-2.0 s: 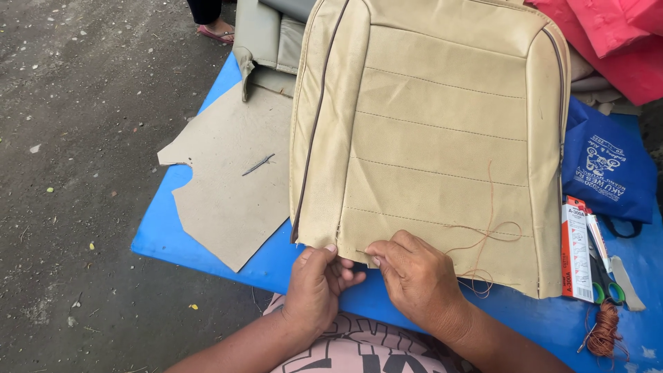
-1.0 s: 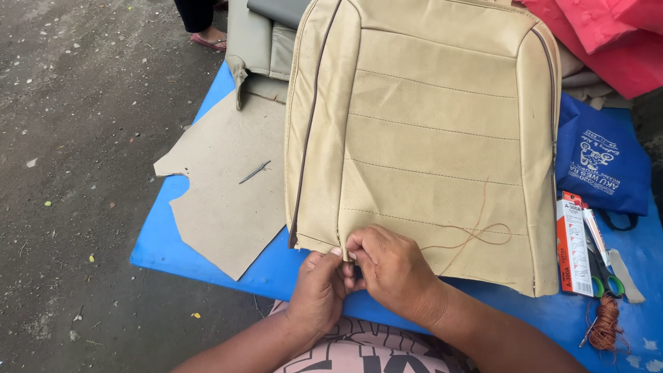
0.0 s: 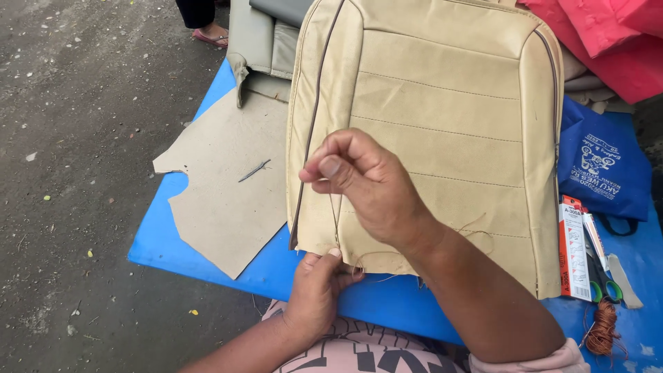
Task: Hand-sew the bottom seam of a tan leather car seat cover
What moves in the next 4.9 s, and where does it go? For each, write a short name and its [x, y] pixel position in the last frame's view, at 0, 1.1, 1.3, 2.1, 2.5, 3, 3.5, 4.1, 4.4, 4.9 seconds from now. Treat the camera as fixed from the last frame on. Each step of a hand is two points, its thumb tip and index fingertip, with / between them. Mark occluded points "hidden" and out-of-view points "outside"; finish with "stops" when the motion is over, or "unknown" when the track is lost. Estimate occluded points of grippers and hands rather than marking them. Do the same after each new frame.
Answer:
tan leather car seat cover: [425, 143] [422, 146] [421, 143] [424, 142] [430, 112] [427, 55] [418, 50] [420, 53] [414, 52] [414, 55]
needle with orange-brown thread: [338, 212] [432, 250] [426, 252] [510, 245] [510, 245] [510, 245] [525, 158] [530, 161] [539, 183] [615, 172]
left hand: [338, 251]/[348, 253] [338, 249]/[348, 256] [337, 246]/[348, 246] [330, 246]/[345, 230] [320, 227]/[335, 205] [324, 151]/[335, 139] [365, 151]/[368, 154] [434, 196]/[456, 170] [453, 231]/[461, 204] [451, 155]/[474, 139]
right hand: [329, 166]/[328, 168] [344, 254]/[343, 249] [355, 244]/[357, 248] [533, 207]/[549, 203] [550, 185]/[551, 182] [515, 122]/[526, 115] [558, 132]/[553, 121] [514, 167]/[502, 155] [483, 176]/[488, 164] [487, 175]/[499, 144]

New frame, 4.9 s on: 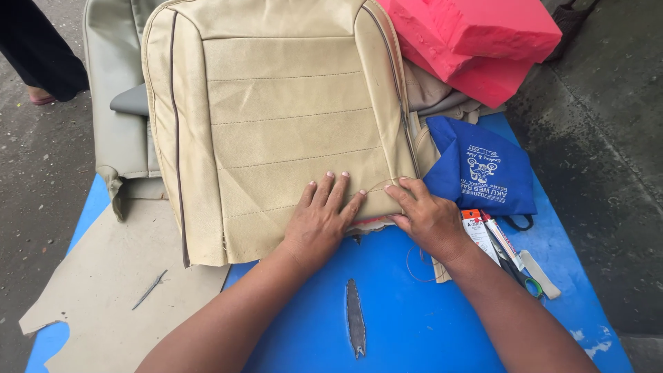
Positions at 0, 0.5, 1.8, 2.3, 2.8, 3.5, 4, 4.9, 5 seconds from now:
tan leather car seat cover: [285, 130] [282, 129] [286, 128] [284, 127] [286, 126] [295, 142] [292, 140] [293, 147] [293, 147]
left hand: [349, 213]/[365, 193] [348, 220]/[364, 205] [370, 211]/[374, 195] [368, 205]/[374, 195] [373, 214]/[376, 191] [342, 246]/[363, 210] [345, 234]/[357, 208] [386, 253]/[386, 218] [388, 253]/[390, 215]
right hand: [393, 217]/[391, 189] [389, 220]/[400, 206] [391, 224]/[402, 209] [397, 219]/[403, 207] [394, 217]/[402, 208] [392, 249]/[401, 222] [391, 243]/[377, 211] [415, 254]/[415, 237] [406, 249]/[407, 223]

